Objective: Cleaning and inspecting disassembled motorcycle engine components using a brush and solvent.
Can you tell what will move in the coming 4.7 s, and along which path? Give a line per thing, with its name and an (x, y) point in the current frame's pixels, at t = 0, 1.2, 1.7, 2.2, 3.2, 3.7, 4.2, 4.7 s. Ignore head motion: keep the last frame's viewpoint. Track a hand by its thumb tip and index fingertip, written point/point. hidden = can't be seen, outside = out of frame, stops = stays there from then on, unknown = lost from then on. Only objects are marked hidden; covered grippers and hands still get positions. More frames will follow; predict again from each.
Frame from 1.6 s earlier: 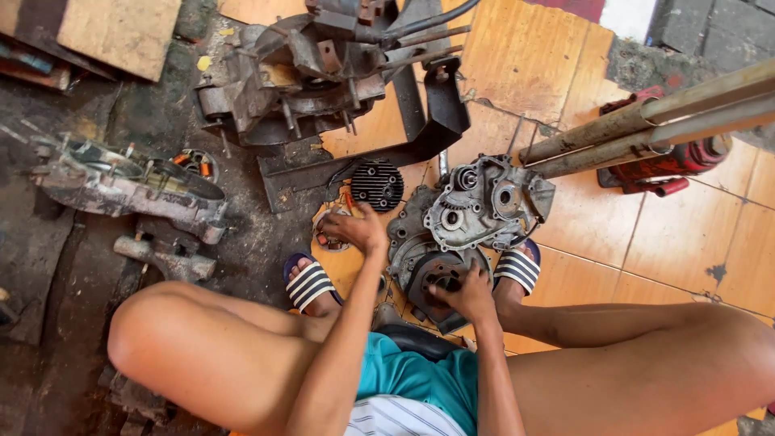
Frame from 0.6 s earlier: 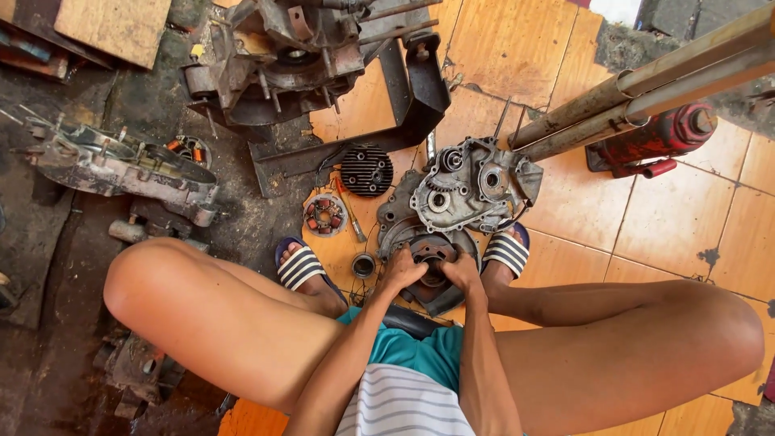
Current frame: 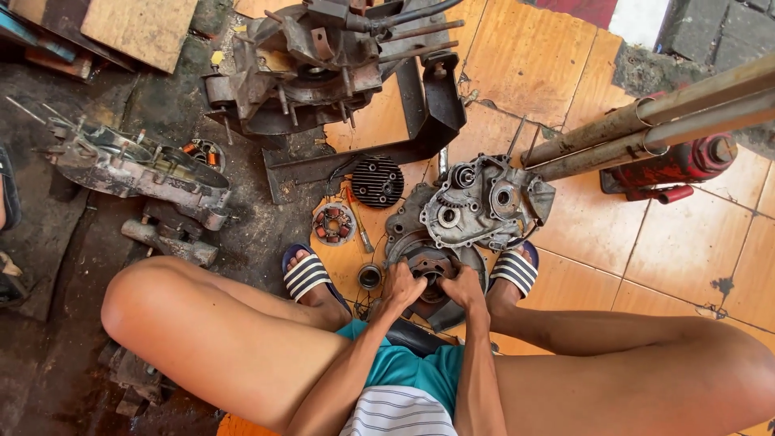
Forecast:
rusty finned cylinder barrel: (431, 274) (350, 219) (306, 177) (306, 165) (313, 168) stops
left hand: (419, 278)/(406, 263) (342, 236)/(333, 232) (300, 187)/(292, 186) (302, 175)/(293, 173) (312, 183)/(290, 176) (325, 195)/(292, 183) (356, 238)/(320, 215) (320, 196)/(297, 184)
right hand: (441, 273)/(448, 262) (355, 223)/(376, 193) (316, 177)/(335, 155) (309, 156)/(329, 140) (316, 177)/(332, 141) (326, 188)/(344, 158) stops

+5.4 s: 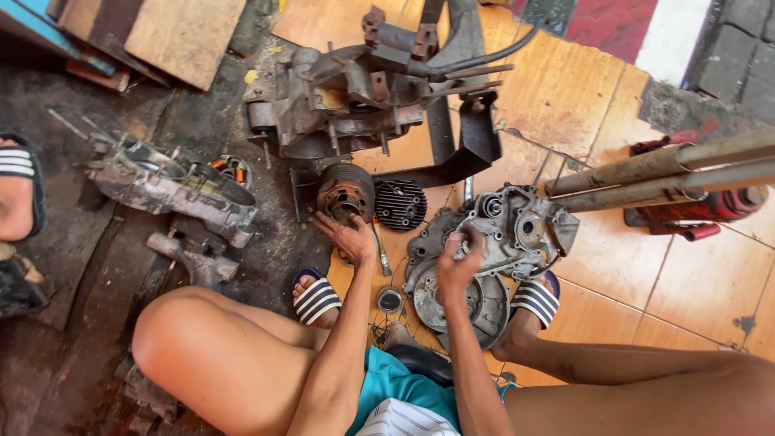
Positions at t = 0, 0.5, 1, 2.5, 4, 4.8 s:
crankcase half with round flywheel housing: (460, 298) (460, 298) (460, 298) (460, 298) (458, 282) (463, 284)
left hand: (353, 217)/(320, 212) (474, 233)/(462, 210) (460, 233)/(462, 210) (463, 234)/(449, 238) (459, 236)/(443, 226) (460, 235)/(450, 245)
right hand: (456, 233)/(465, 223) (498, 245)/(529, 264) (516, 268)/(525, 269) (463, 272)/(492, 268) (425, 311)/(447, 293) (418, 312)/(443, 285)

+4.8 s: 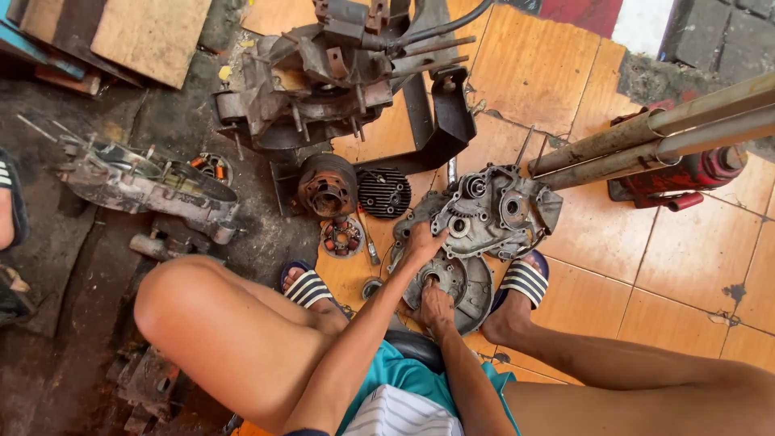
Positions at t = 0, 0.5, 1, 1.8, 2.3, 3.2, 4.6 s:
crankcase half with round flywheel housing: (446, 276) (443, 275) (441, 274) (447, 271) (449, 273) (436, 265) (434, 296)
left hand: (443, 228)/(434, 239) (442, 223)/(432, 227) (439, 227)/(431, 229) (445, 228)/(434, 233) (446, 233)/(435, 232) (450, 216)/(442, 223) (438, 214)/(431, 206)
right hand: (407, 309)/(431, 280) (403, 314)/(429, 288) (409, 318)/(431, 285) (399, 306)/(425, 282) (403, 308)/(427, 283) (419, 297)/(440, 286) (437, 321)/(443, 324)

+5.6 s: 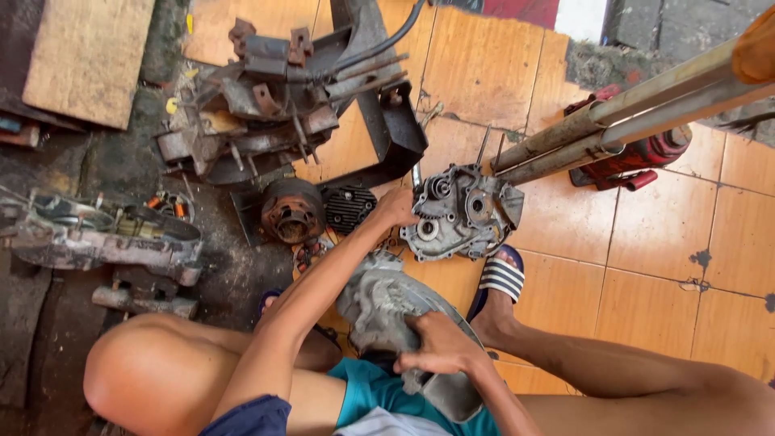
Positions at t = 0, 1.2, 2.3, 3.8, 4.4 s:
crankcase half with round flywheel housing: (406, 325) (442, 260) (389, 220) (400, 218) (389, 209)
crankcase half with gear and bearings: (461, 213) (482, 246) stops
left hand: (414, 222)/(402, 212) (412, 232)/(400, 231) (401, 278)/(364, 232) (351, 253)/(343, 245) (382, 269)/(369, 247)
right hand: (397, 368)/(420, 345) (427, 359)/(445, 296) (391, 318)/(411, 274) (418, 286)/(405, 250) (430, 269)/(407, 232)

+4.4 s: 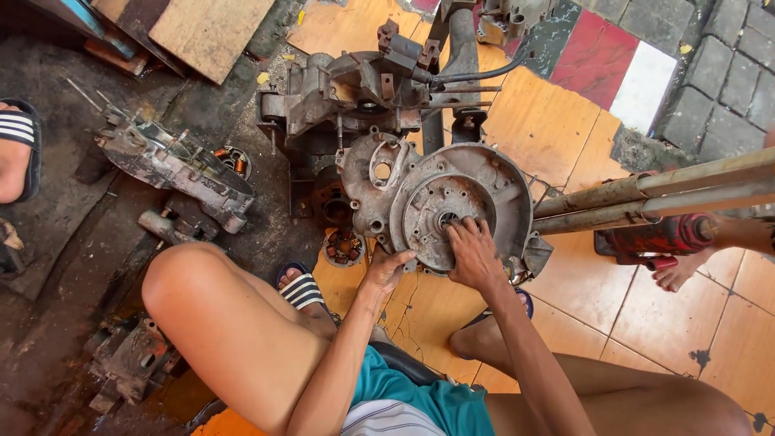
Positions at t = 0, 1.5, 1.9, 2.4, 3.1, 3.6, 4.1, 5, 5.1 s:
orange-handled paintbrush: hidden hidden hidden (406, 280) (420, 283) (426, 277) (415, 285) (511, 288) (528, 271)
left hand: (415, 255)/(406, 234) (419, 244)/(408, 227) (417, 258)/(411, 248) (417, 243)/(408, 230) (401, 248)/(398, 232) stops
right hand: (458, 267)/(447, 228) (376, 281)/(379, 272) (371, 287)/(373, 274) (374, 310)/(378, 294) (396, 292)/(404, 269) (415, 279)/(416, 279) (409, 286)/(409, 282) (515, 285)/(514, 284) (517, 264)/(518, 261)

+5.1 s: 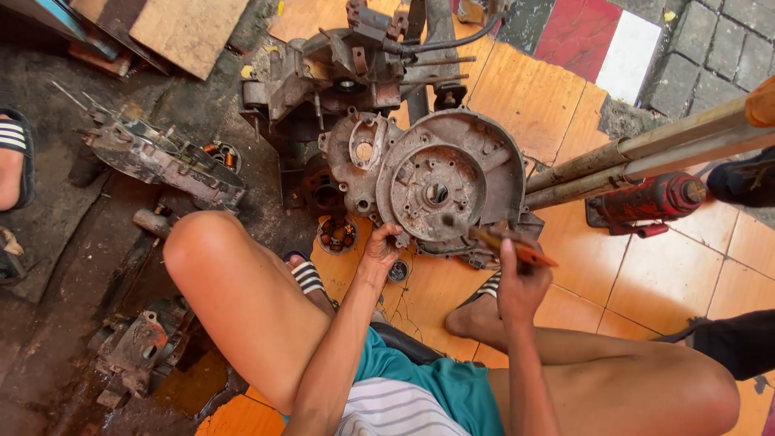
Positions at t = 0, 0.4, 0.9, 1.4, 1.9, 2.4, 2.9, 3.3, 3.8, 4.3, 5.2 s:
crankcase half with round flywheel housing: (426, 179) (422, 181) (423, 181) (424, 181) (425, 180) (426, 178) (424, 176) (422, 177) (421, 178) (423, 179) (421, 161)
orange-handled paintbrush: (509, 246) (444, 193) (456, 182) (444, 187) (441, 211) (445, 206) (443, 198) (444, 199) (458, 149) (454, 128) (460, 108)
left hand: (395, 235)/(396, 218) (396, 237)/(397, 221) (393, 239)/(395, 221) (395, 240)/(395, 221) (396, 240)/(398, 221) (399, 237)/(400, 219) (405, 229)/(402, 223) (409, 230)/(407, 218) (409, 234)/(407, 219) (411, 236)/(406, 217) (409, 225)/(397, 201)
right hand: (498, 240)/(499, 237) (431, 192)/(427, 186) (440, 182)/(438, 178) (440, 187)/(438, 188) (420, 212)/(417, 211) (427, 207)/(424, 206) (434, 202)/(431, 201) (442, 202)/(438, 205) (444, 164)/(430, 156) (427, 151)/(425, 130) (425, 122)/(440, 122)

